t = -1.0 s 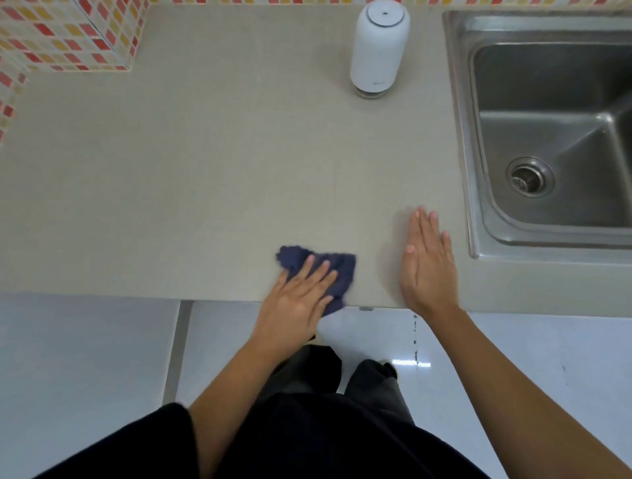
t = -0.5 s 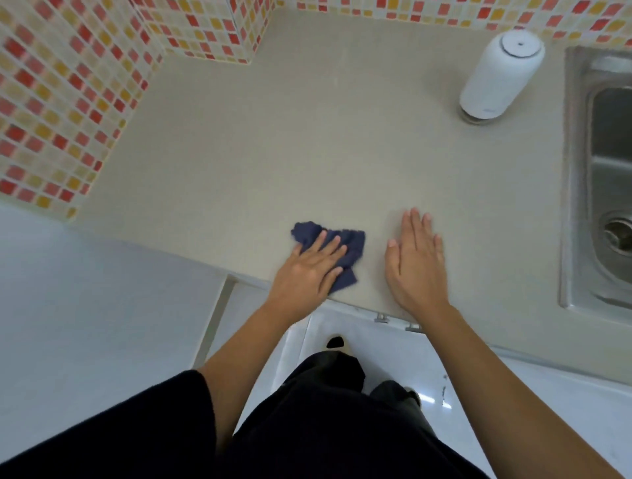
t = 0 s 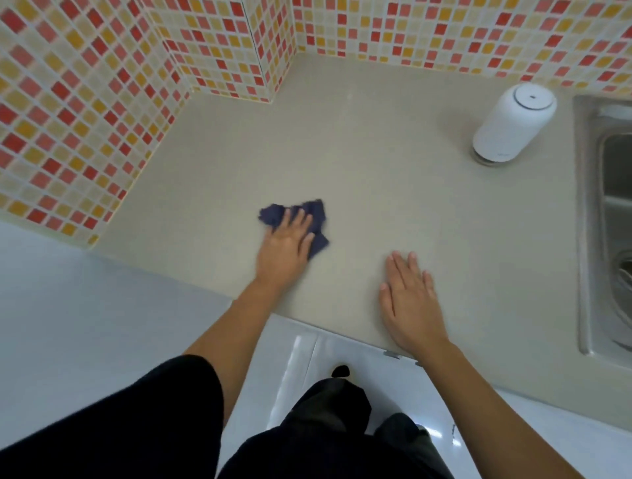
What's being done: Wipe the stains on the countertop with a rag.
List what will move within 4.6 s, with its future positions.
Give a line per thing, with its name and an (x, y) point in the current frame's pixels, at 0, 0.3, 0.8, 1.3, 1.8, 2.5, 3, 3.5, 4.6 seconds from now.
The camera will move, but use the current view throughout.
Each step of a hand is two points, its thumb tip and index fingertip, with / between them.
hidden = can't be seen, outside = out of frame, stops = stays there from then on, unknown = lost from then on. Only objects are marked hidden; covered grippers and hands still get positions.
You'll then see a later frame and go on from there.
dark blue rag: (298, 223) (285, 229) (444, 303) (509, 231) (481, 243) (441, 295) outside outside hidden
left hand: (307, 231)/(302, 219) (301, 232)/(297, 220) (447, 320)/(447, 308) (523, 253)/(515, 238) (500, 255)/(486, 238) (467, 306)/(445, 288) outside outside unknown
right hand: (387, 286)/(392, 253) (397, 286)/(397, 251) (577, 311)/(599, 291) (592, 325)/(600, 298) (631, 361)/(615, 327) outside/(611, 331) outside outside unknown

